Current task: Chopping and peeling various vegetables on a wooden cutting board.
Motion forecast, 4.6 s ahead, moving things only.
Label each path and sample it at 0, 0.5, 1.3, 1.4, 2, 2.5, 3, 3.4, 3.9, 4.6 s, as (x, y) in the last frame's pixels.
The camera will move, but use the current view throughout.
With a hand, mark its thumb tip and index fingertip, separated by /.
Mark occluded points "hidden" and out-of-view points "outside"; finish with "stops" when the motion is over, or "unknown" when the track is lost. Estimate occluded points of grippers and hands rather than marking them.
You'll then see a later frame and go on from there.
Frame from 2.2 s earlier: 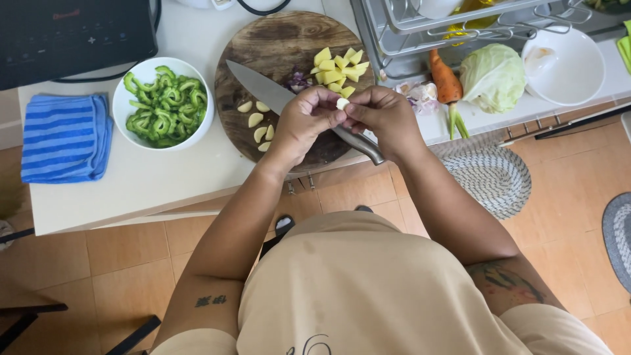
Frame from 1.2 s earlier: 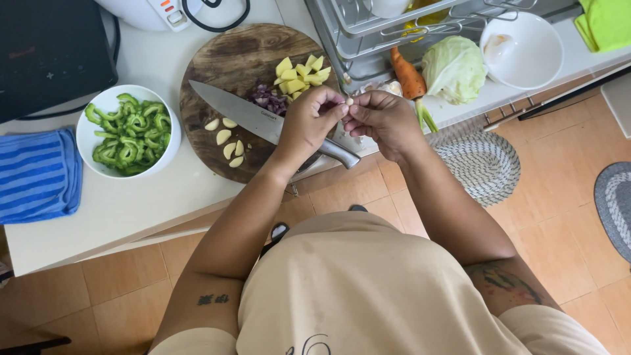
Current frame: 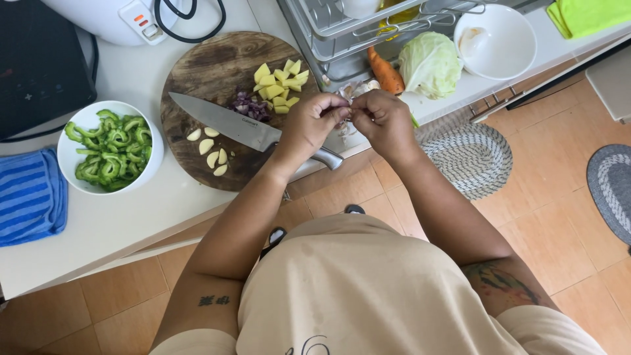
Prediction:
garlic clove with papery skin: (350, 105) (347, 107) (346, 106) (336, 103) (336, 101) (340, 97) (345, 102) (350, 101) (328, 96) (205, 104)
left hand: (348, 111)/(349, 106) (341, 112)/(345, 108) (342, 108)/(343, 99) (333, 102)/(332, 98) (334, 101)/(336, 95) (339, 101)/(340, 96) (338, 112)/(341, 108) (348, 106)/(352, 97) (324, 96)/(326, 87) (207, 107)/(200, 105)
right hand: (353, 113)/(356, 108) (353, 113)/(354, 110) (358, 110)/(358, 108) (364, 105)/(362, 103) (341, 109)/(342, 101) (345, 103)/(345, 94) (349, 108)/(352, 105) (358, 104)/(358, 104) (356, 102)/(366, 104) (257, 136)/(257, 128)

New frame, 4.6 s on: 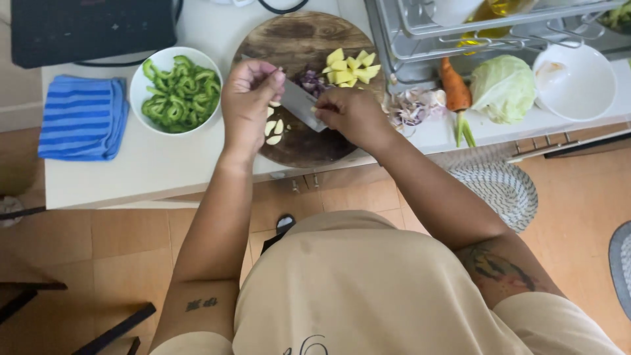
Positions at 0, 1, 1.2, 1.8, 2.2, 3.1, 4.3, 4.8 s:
large steel chef's knife: (308, 110) (322, 106) stops
garlic clove with papery skin: (279, 71) (369, 87) (396, 92) (409, 96) stops
left hand: (280, 74)/(274, 71) (362, 86)/(363, 83) (389, 86)/(389, 87) (403, 95)/(410, 87) (404, 98)/(404, 87) (407, 97)/(407, 89) (407, 92)/(409, 93) (408, 94)/(413, 95)
right hand: (317, 114)/(319, 106) (375, 101)/(376, 91) (399, 105)/(404, 99) (416, 104)/(421, 100) (414, 99)/(416, 95) (417, 101)/(414, 98) (415, 96)/(417, 95) (416, 96)/(419, 94)

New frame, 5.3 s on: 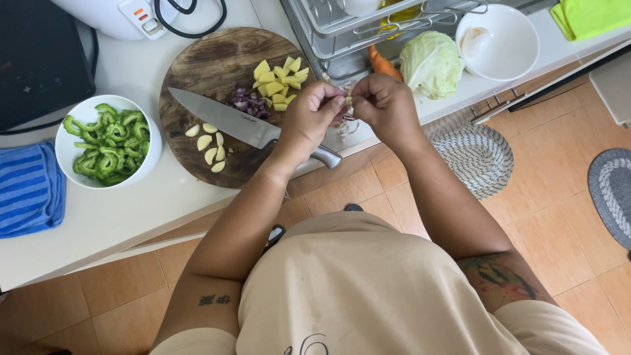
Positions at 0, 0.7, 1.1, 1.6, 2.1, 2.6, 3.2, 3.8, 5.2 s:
garlic clove with papery skin: (348, 100) (346, 105) (341, 113) (331, 100) (332, 94) (334, 97) (341, 98) (333, 92) (328, 97)
left hand: (343, 98)/(345, 98) (338, 98)/(343, 99) (344, 115)/(339, 100) (331, 107)/(336, 93) (330, 97)/(332, 89) (332, 97)/(331, 92) (338, 93)/(336, 83) (329, 94)/(331, 84) (322, 93)/(316, 89)
right hand: (354, 100)/(357, 100) (354, 102)/(358, 102) (361, 88)/(362, 90) (354, 90)/(354, 84) (342, 99)/(342, 92) (343, 105)/(345, 97) (350, 98)/(353, 96) (341, 103)/(344, 93) (334, 107)/(335, 95)

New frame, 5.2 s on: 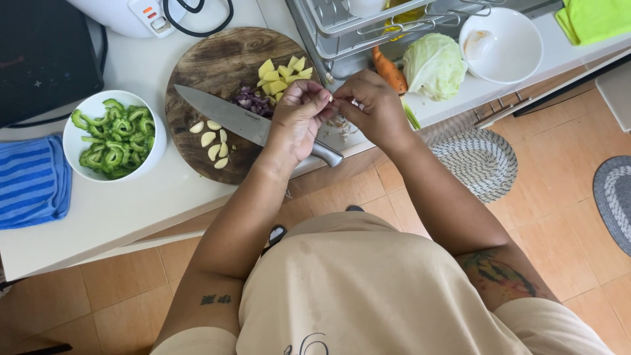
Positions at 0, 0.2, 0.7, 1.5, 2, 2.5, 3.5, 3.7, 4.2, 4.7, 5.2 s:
large steel chef's knife: (254, 127) (254, 127) (254, 127) (254, 127) (254, 127) (236, 143) (210, 142) (212, 142) (216, 148) (217, 145) (222, 146)
garlic clove with papery skin: (330, 98) (333, 98) (342, 97) (343, 101) (288, 110) hidden hidden hidden hidden hidden hidden
peeled garlic clove: (214, 124) (214, 124) (214, 124) (214, 124) (214, 124) (214, 124) (227, 130) (227, 129) (225, 125) hidden hidden
peeled garlic clove: (208, 138) (208, 138) (208, 138) (208, 138) (208, 138) (208, 138) (227, 138) hidden hidden hidden hidden
thin peeled garlic clove: (223, 135) (223, 135) (223, 135) (223, 135) (223, 135) (223, 135) (236, 138) (234, 139) hidden hidden hidden
left hand: (324, 94)/(318, 90) (328, 95)/(320, 92) (336, 99)/(336, 91) (342, 103)/(345, 101) (288, 113)/(290, 103) (202, 136)/(199, 134) (237, 153)/(221, 126) (237, 158)/(225, 127) (233, 153)/(212, 126) (224, 136)/(227, 127) (216, 137)/(223, 124)
right hand: (336, 107)/(337, 95) (336, 107)/(340, 97) (346, 102)/(353, 100) (360, 98)/(363, 97) (359, 92)/(356, 91) (287, 155)/(284, 131) (268, 166)/(272, 139) stops

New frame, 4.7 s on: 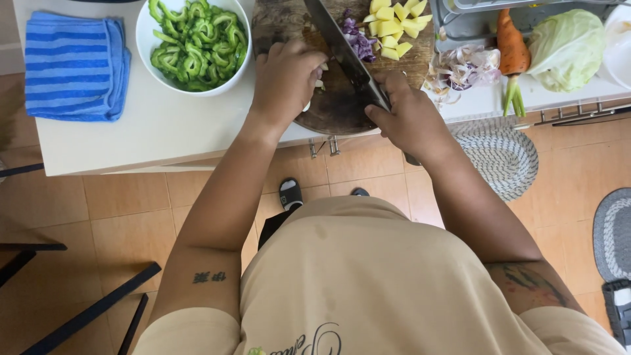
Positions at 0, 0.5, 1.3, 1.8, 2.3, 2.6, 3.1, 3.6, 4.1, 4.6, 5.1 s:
large steel chef's knife: (357, 72) (360, 76) (343, 72) (344, 72) (342, 70) (336, 68) (339, 69) (337, 71) (333, 73) (352, 70) (337, 73)
left hand: (317, 70)/(323, 60) (305, 69)/(316, 56) (311, 61)/(310, 61) (310, 59)/(311, 60) (309, 63)/(309, 65) (311, 60)/(310, 62) (313, 61)/(312, 58) (309, 61)/(309, 61) (308, 62)/(307, 63) (305, 54)/(307, 56) (309, 81)/(303, 61)
right hand: (368, 110)/(379, 83) (368, 112)/(378, 83) (359, 110)/(358, 70) (358, 111)/(359, 70) (356, 109)/(358, 69) (355, 110)/(353, 69) (356, 110)/(357, 69) (357, 111)/(356, 69) (354, 112)/(353, 71) (366, 109)/(368, 64) (356, 111)/(355, 67)

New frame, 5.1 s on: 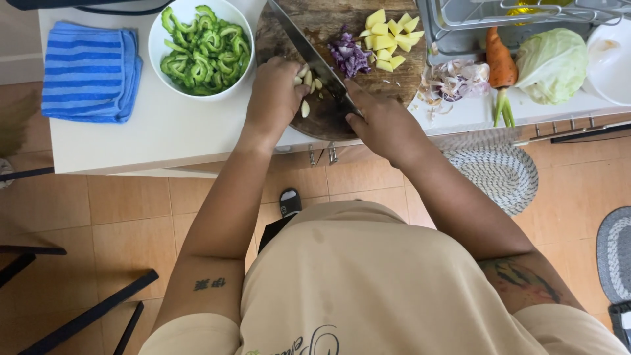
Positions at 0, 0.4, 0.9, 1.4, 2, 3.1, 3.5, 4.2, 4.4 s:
left hand: (307, 90)/(301, 71) (305, 82)/(302, 75) (305, 80)/(301, 75) stops

